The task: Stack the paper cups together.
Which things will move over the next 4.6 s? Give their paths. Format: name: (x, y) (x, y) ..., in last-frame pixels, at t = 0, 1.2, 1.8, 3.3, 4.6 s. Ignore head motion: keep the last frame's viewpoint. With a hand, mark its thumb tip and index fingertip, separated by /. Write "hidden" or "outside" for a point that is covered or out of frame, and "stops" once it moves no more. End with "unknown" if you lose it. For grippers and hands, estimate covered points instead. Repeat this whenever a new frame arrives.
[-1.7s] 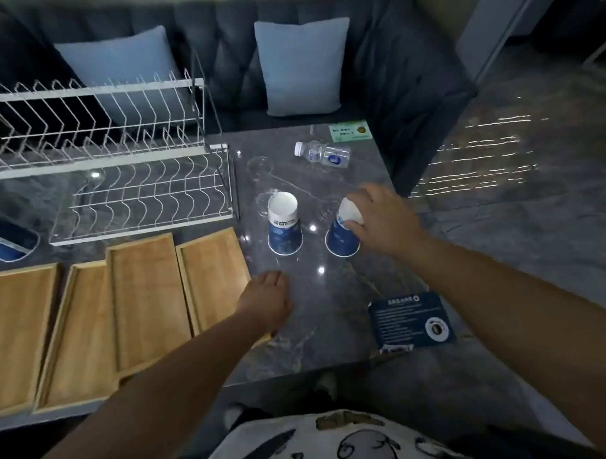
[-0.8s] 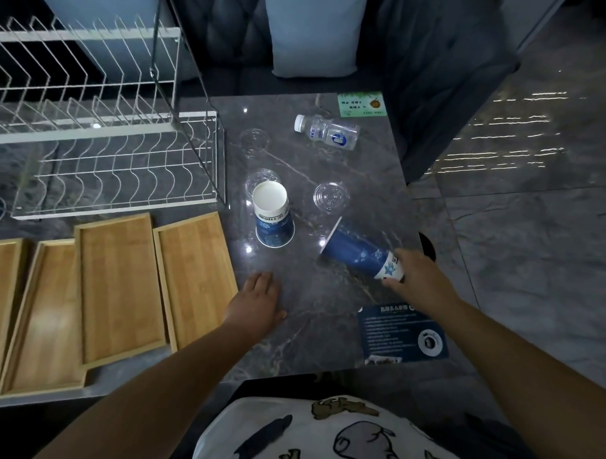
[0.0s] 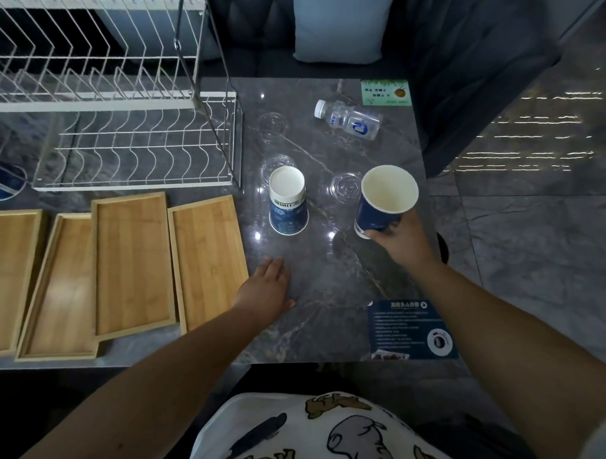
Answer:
blue and white paper cup: (383, 203) (381, 206) (381, 206) (379, 214) (269, 197)
blue and white paper cup: (288, 201) (318, 242) (344, 265) (390, 200) (254, 179)
left hand: (294, 296)/(286, 258) (290, 296)/(282, 260) (293, 296)/(285, 258) (294, 296)/(285, 257) (285, 308)/(284, 272)
right hand: (363, 235)/(386, 203) (334, 272)/(352, 246) (339, 296)/(368, 252) (383, 235)/(419, 188) (284, 230)/(294, 204)

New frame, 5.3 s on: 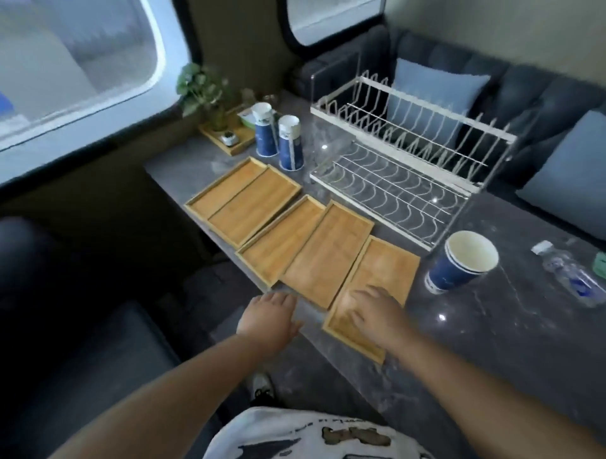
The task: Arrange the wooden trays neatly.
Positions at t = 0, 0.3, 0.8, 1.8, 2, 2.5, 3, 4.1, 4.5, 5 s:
blue and white paper cup: (291, 144) (291, 144) (291, 144) (272, 139) (275, 144) (280, 147) (281, 149) (272, 108) stops
blue and white paper cup: (265, 131) (265, 131) (265, 131) (265, 131) (265, 131) (265, 131) (265, 131) (265, 131) (263, 138) (274, 158)
left hand: (301, 317)/(295, 294) (237, 294)/(231, 274) (211, 237)/(210, 226) (224, 193)/(234, 185) (221, 196)/(233, 186) stops
right hand: (350, 308)/(350, 290) (276, 284)/(278, 273) (243, 231)/(250, 225) (266, 129)/(280, 112) (268, 134)/(279, 116) (276, 158)/(291, 150) (274, 157)/(293, 150) (234, 113)/(261, 99) (254, 133)/(269, 122) (259, 161)/(280, 149)

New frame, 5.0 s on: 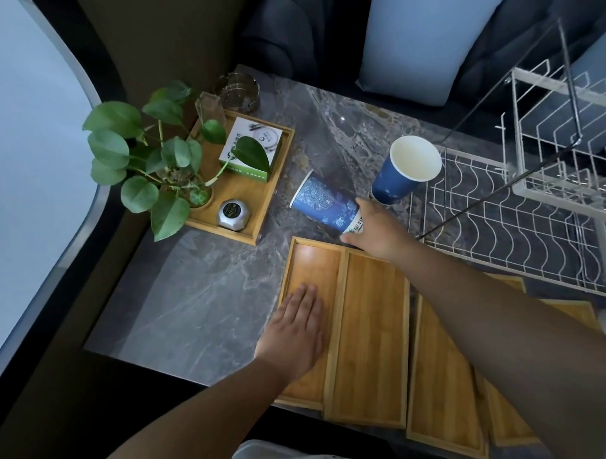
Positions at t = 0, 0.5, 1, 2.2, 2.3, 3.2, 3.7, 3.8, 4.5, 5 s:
blue and white paper cup: (405, 170) (405, 170) (405, 170) (400, 193) (408, 210) outside outside outside outside outside
blue and white paper cup: (329, 205) (316, 198) (471, 95) (416, 170) (427, 186) outside outside outside outside outside
left hand: (318, 331)/(312, 299) (316, 334)/(309, 302) (317, 334)/(310, 305) (318, 325)/(313, 292) (318, 320)/(316, 287) (483, 356)/(470, 318) (526, 366)/(495, 325) (530, 370)/(495, 326) (521, 370)/(488, 330) (517, 367)/(485, 327)
right hand: (341, 237)/(356, 199) (308, 209)/(324, 162) (433, 118)/(491, 98) (387, 192)/(428, 165) (396, 212)/(435, 178) outside outside outside outside outside

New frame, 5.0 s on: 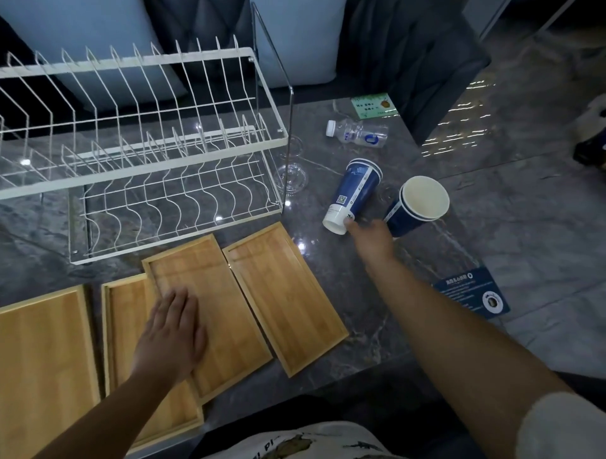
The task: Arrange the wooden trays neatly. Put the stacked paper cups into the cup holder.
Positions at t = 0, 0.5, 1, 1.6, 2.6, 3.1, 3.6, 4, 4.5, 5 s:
blue and white paper cup: (350, 199) (350, 187) (463, 161) (415, 208) (326, 194) (111, 84) (108, 117) (112, 124) (107, 105) (107, 105)
blue and white paper cup: (362, 175) (363, 160) (491, 128) (427, 198) (354, 176) (154, 75) (142, 110) (144, 117) (143, 98) (143, 98)
blue and white paper cup: (409, 214) (409, 214) (409, 214) (409, 214) (294, 209) (61, 88) (69, 124) (75, 132) (70, 114) (70, 114)
blue and white paper cup: (423, 200) (423, 200) (423, 200) (423, 200) (307, 203) (76, 86) (84, 121) (92, 129) (88, 109) (88, 109)
left hand: (203, 324)/(188, 300) (204, 324)/(188, 301) (205, 323)/(188, 300) (204, 325)/(188, 299) (207, 323)/(195, 291) (203, 323)/(187, 290) (198, 324)/(185, 291) (199, 324)/(183, 292) (194, 320)/(181, 290) (243, 318)/(242, 318)
right hand: (344, 218)/(360, 223) (331, 193)/(339, 196) (429, 184)/(472, 163) (413, 223)/(468, 183) (346, 189)/(345, 175) (126, 57)/(134, 58) (107, 94)/(131, 85) (120, 119)/(139, 81) (133, 108)/(137, 87) (317, 279)/(321, 293)

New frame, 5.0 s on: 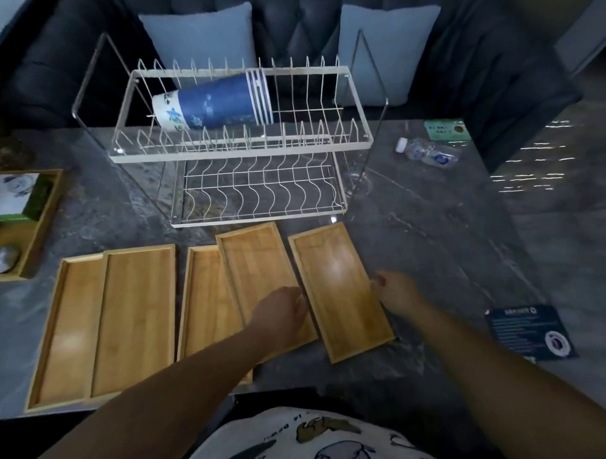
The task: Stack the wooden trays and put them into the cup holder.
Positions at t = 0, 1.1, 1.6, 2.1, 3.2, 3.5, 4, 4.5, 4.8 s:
rectangular wooden tray: (340, 290) (352, 301) (365, 283) (367, 295) (348, 309) stops
rectangular wooden tray: (265, 287) (265, 287) (265, 287) (265, 287) (265, 287) (267, 287) (263, 294) (271, 298) (320, 255)
left hand: (303, 298)/(300, 300) (325, 298)/(325, 301) (327, 281)/(336, 282) (332, 290)/(324, 276) (297, 281)/(291, 272) (238, 291)/(225, 290) (235, 299)/(235, 311) (237, 298)/(239, 299) (262, 280)/(279, 280)
right hand: (373, 279)/(374, 293) (372, 290)/(377, 301) (396, 278)/(391, 281) (394, 289)/(395, 274) (367, 275)/(369, 270) (292, 276)/(296, 281) (286, 283)/(291, 287) (306, 282)/(302, 283) (373, 269)/(364, 264)

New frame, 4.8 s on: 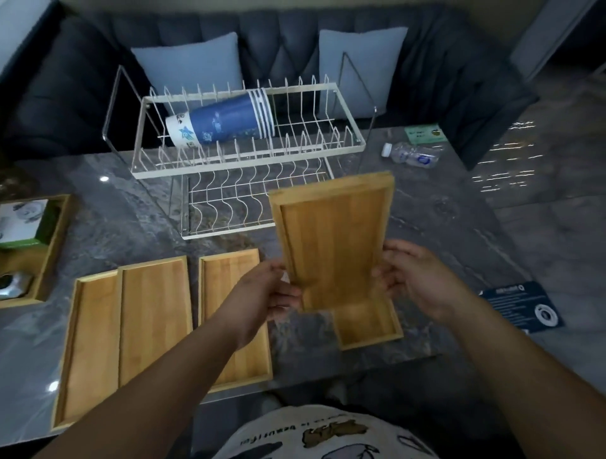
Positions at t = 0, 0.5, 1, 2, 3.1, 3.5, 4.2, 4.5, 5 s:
rectangular wooden tray: (334, 242) (371, 289) (368, 281) (350, 292) (345, 290) (340, 282) stops
rectangular wooden tray: (233, 315) (233, 315) (233, 315) (233, 315) (233, 315) (233, 315) (245, 318) (248, 312) (301, 296)
left hand: (282, 271)/(297, 270) (335, 281)/(320, 267) (333, 272)/(331, 276) (312, 288)/(314, 306) (312, 278)/(314, 295) (258, 301)/(257, 314) (213, 318)/(212, 322) (217, 308)/(217, 308) (270, 299)/(270, 304)
right hand: (380, 253)/(371, 249) (387, 273)/(382, 274) (383, 268)/(384, 280) (363, 273)/(369, 287) (362, 274)/(364, 287) (330, 286)/(333, 290) (272, 314)/(274, 319) (275, 310)/(278, 313) (327, 282)/(323, 291)

